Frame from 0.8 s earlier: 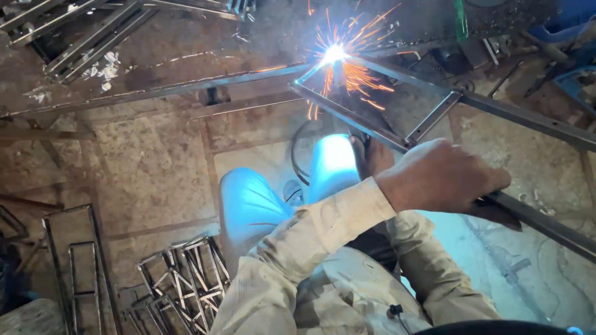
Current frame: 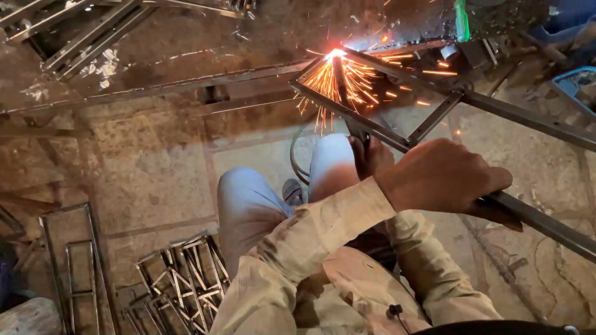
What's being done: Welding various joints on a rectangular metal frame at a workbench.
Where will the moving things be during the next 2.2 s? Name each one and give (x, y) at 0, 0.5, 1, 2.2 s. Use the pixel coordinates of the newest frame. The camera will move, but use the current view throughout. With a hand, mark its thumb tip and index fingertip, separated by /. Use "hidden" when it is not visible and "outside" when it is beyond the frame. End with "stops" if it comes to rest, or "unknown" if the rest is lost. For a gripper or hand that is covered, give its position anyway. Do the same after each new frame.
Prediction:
rectangular metal frame: (494, 154) (494, 132) hidden (202, 144)
welding torch: (353, 121) (353, 123) (350, 132) (331, 105)
left hand: (499, 208)/(480, 188) (492, 162)/(492, 146) unknown
right hand: (353, 138)/(365, 140) (354, 149)/(365, 139) (352, 146)/(360, 136) (330, 117)/(344, 119)

